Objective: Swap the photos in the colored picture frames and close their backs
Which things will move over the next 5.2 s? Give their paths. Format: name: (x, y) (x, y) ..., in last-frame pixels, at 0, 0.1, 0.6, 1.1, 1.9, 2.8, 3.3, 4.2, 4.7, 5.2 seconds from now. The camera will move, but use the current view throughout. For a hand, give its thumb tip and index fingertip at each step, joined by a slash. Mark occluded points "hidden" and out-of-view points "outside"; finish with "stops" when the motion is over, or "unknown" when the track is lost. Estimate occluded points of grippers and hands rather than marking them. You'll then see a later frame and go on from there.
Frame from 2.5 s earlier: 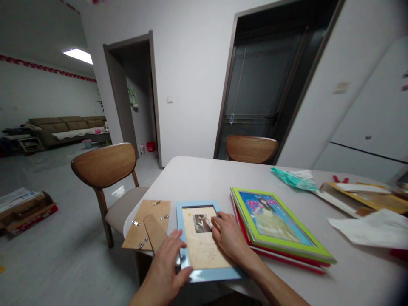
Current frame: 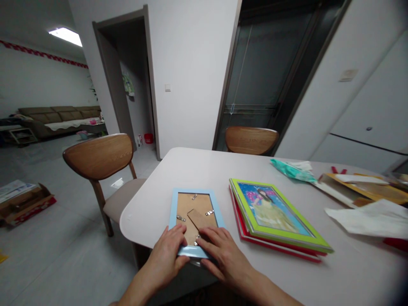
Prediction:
light blue picture frame: (196, 220) (197, 220) (195, 220) (195, 220) (198, 223) (197, 225) (197, 229) (196, 225) (199, 226) (220, 204)
brown backing board with stand: (196, 218) (197, 219) (195, 218) (195, 218) (197, 221) (199, 220) (196, 226) (196, 225) (198, 226) (211, 194)
left hand: (185, 259)/(190, 247) (184, 259)/(189, 247) (184, 258)/(187, 246) (186, 258)/(189, 242) (185, 260)/(188, 245) (185, 263)/(188, 247) (184, 265)/(187, 247) (187, 267)/(190, 251) (186, 268)/(188, 250) (227, 244)/(208, 222)
right hand: (204, 261)/(194, 242) (204, 259)/(196, 244) (201, 262)/(192, 246) (202, 258)/(195, 244) (208, 218)/(205, 217) (179, 218)/(180, 223) (195, 202)/(195, 205) (193, 196)/(194, 198) (208, 199)/(205, 197) (229, 207)/(223, 197)

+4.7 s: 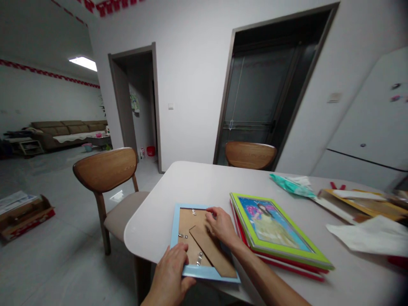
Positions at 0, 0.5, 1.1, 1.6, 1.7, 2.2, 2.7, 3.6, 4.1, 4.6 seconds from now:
light blue picture frame: (201, 240) (221, 216) (277, 217) (250, 209) (232, 202) (209, 191) (215, 189) (215, 189) (211, 191) (227, 192)
brown backing board with stand: (201, 239) (209, 207) hidden hidden hidden hidden hidden hidden hidden hidden
pink portrait photo with beige backing paper: hidden hidden (276, 215) (249, 207) (232, 200) (209, 189) (210, 188) (214, 184) (211, 189) (225, 190)
green picture frame: (273, 226) (273, 226) (273, 226) (248, 233) (230, 223) (208, 210) (208, 191) stops
red picture frame: (275, 263) (275, 263) (275, 263) (250, 245) (230, 232) (209, 216) (215, 208) stops
left hand: (189, 283)/(191, 264) (227, 252)/(210, 232) (263, 237)/(252, 217) (230, 235)/(220, 211) (214, 225)/(207, 204) (192, 213)/(187, 198) (218, 189)/(199, 156) (194, 172)/(209, 200) (197, 199)/(193, 196) (213, 213)/(207, 201)
right hand: (210, 213)/(207, 211) (230, 220)/(224, 210) (294, 214)/(291, 205) (271, 219)/(262, 212) (252, 210)/(244, 204) (232, 196)/(232, 192) (221, 192)/(229, 158) (229, 176)/(225, 203) (227, 198)/(229, 203) (248, 197)/(247, 192)

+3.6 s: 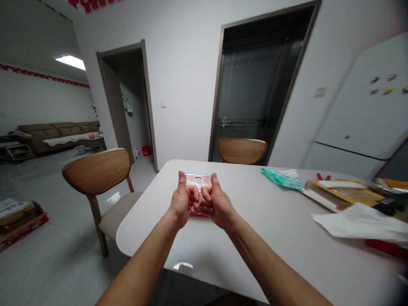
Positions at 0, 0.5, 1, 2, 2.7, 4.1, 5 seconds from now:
light blue picture frame: (199, 185) (200, 188) (214, 188) (207, 262) (206, 246) (202, 248) (200, 248)
brown backing board with stand: hidden hidden hidden (207, 260) (206, 244) (201, 247) (199, 244)
pink portrait photo with beige backing paper: (199, 182) (200, 187) (213, 187) hidden hidden hidden hidden
left hand: (180, 170)/(195, 198) (187, 197)/(183, 194) (202, 209)/(197, 198) (183, 252)/(175, 228) (179, 241)/(176, 222) (179, 248)/(177, 225) (177, 250)/(175, 226)
right hand: (214, 172)/(211, 199) (216, 194)/(219, 199) (234, 192)/(235, 187) unknown

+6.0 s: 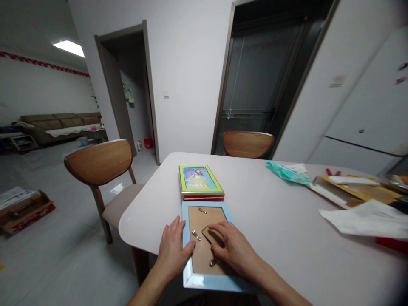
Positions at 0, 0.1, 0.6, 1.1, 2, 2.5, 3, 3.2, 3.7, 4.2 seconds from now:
light blue picture frame: (212, 242) (216, 244) (218, 243) (223, 243) (227, 241) (225, 242) (226, 241) (226, 241) (219, 243) (219, 243)
brown backing board with stand: (210, 239) (214, 237) (165, 230) (167, 235) (152, 229) stops
pink portrait photo with beige backing paper: hidden hidden (216, 240) (222, 241) (174, 227) (177, 230) (177, 229) (178, 230) (175, 215) (231, 237)
left hand: (190, 241)/(185, 222) (194, 238)/(189, 222) (154, 223)/(155, 222) (156, 227)/(154, 214) (160, 242)/(153, 225) (160, 251)/(156, 233) (180, 268)/(189, 237) (178, 263)/(189, 238) (156, 216)/(159, 209) (197, 244)/(193, 226)
right hand: (216, 244)/(207, 230) (218, 241)/(209, 227) (229, 225)/(228, 213) (240, 224)/(237, 208) (243, 224)/(240, 212) (241, 224)/(239, 215) (241, 228)/(237, 218) (244, 230)/(240, 219) (226, 228)/(220, 221) (240, 220)/(237, 213)

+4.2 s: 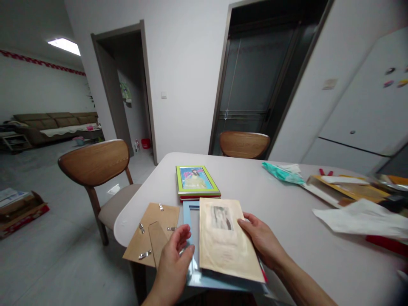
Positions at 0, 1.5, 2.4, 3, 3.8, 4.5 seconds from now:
light blue picture frame: (214, 244) (214, 244) (207, 239) (201, 239) stops
brown backing board with stand: (155, 235) (156, 233) (207, 236) (201, 237) (200, 238) (199, 231)
pink portrait photo with beige backing paper: (226, 237) (214, 239) hidden hidden hidden hidden
left hand: (192, 245)/(188, 227) (138, 260)/(145, 239) (205, 276)/(204, 252) (197, 295)/(193, 259) (194, 296)/(190, 264) (196, 298)/(191, 270)
right hand: (235, 220)/(232, 213) (155, 272)/(155, 242) (227, 261)/(215, 248) (217, 227)/(213, 229) (210, 227)/(204, 226) (182, 238)/(181, 243)

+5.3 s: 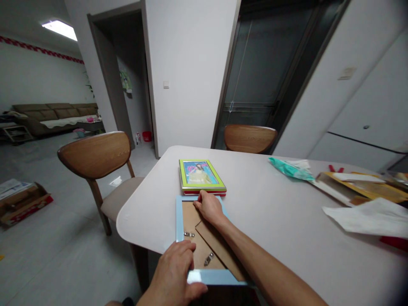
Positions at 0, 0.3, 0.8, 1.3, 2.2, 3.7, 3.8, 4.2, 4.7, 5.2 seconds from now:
light blue picture frame: (207, 237) (207, 240) (209, 243) (207, 237) (213, 243) (244, 234) (251, 233) (268, 224) (270, 226) (278, 227)
brown backing board with stand: (204, 236) (204, 237) (208, 238) (206, 233) (210, 240) (242, 231) (250, 228) hidden hidden hidden
pink portrait photo with beige backing paper: hidden hidden hidden hidden hidden hidden hidden (268, 222) (268, 224) (277, 222)
left hand: (201, 293)/(197, 271) (199, 294)/(196, 272) (202, 293)/(196, 271) (199, 291)/(195, 273) (210, 305)/(206, 274) (232, 290)/(220, 277) (248, 291)/(232, 273) (254, 249)/(235, 215) (233, 235)/(230, 214) (191, 198)/(191, 185)
right hand: (196, 201)/(199, 201) (197, 201)/(200, 203) (204, 205)/(202, 209) (214, 274)/(204, 275) (201, 205)/(201, 207) unknown

